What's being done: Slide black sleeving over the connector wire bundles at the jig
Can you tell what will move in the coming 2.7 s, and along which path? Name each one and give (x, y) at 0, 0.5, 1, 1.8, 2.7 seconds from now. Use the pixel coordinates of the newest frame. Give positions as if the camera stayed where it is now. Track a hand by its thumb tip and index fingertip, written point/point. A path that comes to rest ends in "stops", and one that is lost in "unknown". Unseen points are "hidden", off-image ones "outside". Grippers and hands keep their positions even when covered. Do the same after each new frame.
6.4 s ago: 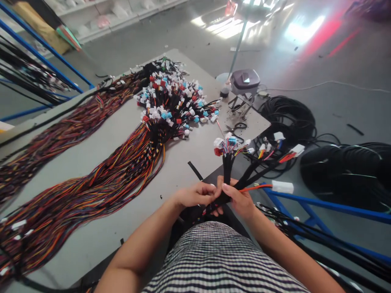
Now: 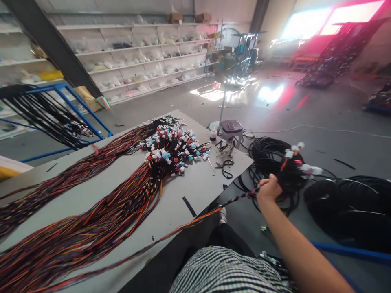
multicolored wire harness with connectors: (260, 190) (239, 149) (231, 138) (226, 142) (226, 142)
L-shaped metal rod: (211, 167) (211, 167) (211, 167) hidden (235, 152)
right hand: (271, 175)/(264, 182) (242, 140)/(240, 146) (235, 127)/(233, 133) unknown

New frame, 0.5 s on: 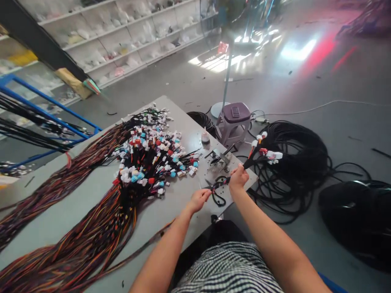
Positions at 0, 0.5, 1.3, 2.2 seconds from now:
multicolored wire harness with connectors: (235, 175) (228, 149) (219, 155) (219, 155)
L-shaped metal rod: (200, 188) (200, 188) hidden (229, 177)
left hand: (214, 189)/(216, 195) (214, 161)/(212, 162) (215, 161)/(214, 165) (215, 159)/(213, 164)
right hand: (241, 162)/(236, 171) (234, 133)/(230, 142) unknown

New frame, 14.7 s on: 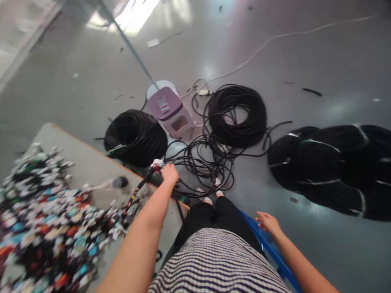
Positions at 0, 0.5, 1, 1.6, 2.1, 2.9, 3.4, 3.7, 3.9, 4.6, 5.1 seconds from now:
long black sleeving: (202, 167) (188, 179) (186, 176) (208, 152) (240, 127) (213, 150) (199, 157) (187, 165) (183, 169) (185, 159) (200, 151)
black scissors: (158, 256) (158, 256) (157, 244) (230, 176) (278, 136) (259, 144) (247, 150) (242, 156) (240, 158) (238, 155) (242, 155)
left hand: (177, 172)/(174, 166) (150, 254)/(148, 257) (164, 251)/(169, 252) (231, 176)/(231, 183) (282, 136)/(281, 141) (235, 150)/(231, 150) (201, 164)/(201, 165) (187, 172)/(186, 174) (183, 175)/(177, 175) (209, 145)/(205, 145) (221, 152)/(222, 159)
right hand: (257, 211)/(255, 213) (197, 203)/(200, 204) (170, 252)/(168, 244) (236, 174)/(238, 172) (279, 140)/(273, 139) (255, 142)/(254, 148) (243, 146)/(243, 154) (237, 153)/(239, 159) (235, 155)/(237, 161) (233, 153)/(235, 160) unknown

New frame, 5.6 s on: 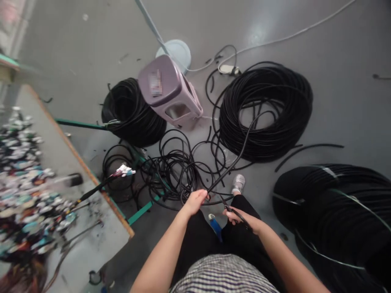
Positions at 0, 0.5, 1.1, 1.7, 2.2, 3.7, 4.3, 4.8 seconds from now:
long black sleeving: (177, 173) (162, 188) (147, 210) outside outside outside (90, 226) (82, 223)
black scissors: (233, 204) (236, 224) (222, 253) (137, 228) (94, 255) stops
left hand: (207, 191)/(208, 200) (204, 218)/(207, 224) (184, 255)/(189, 260) outside outside unknown

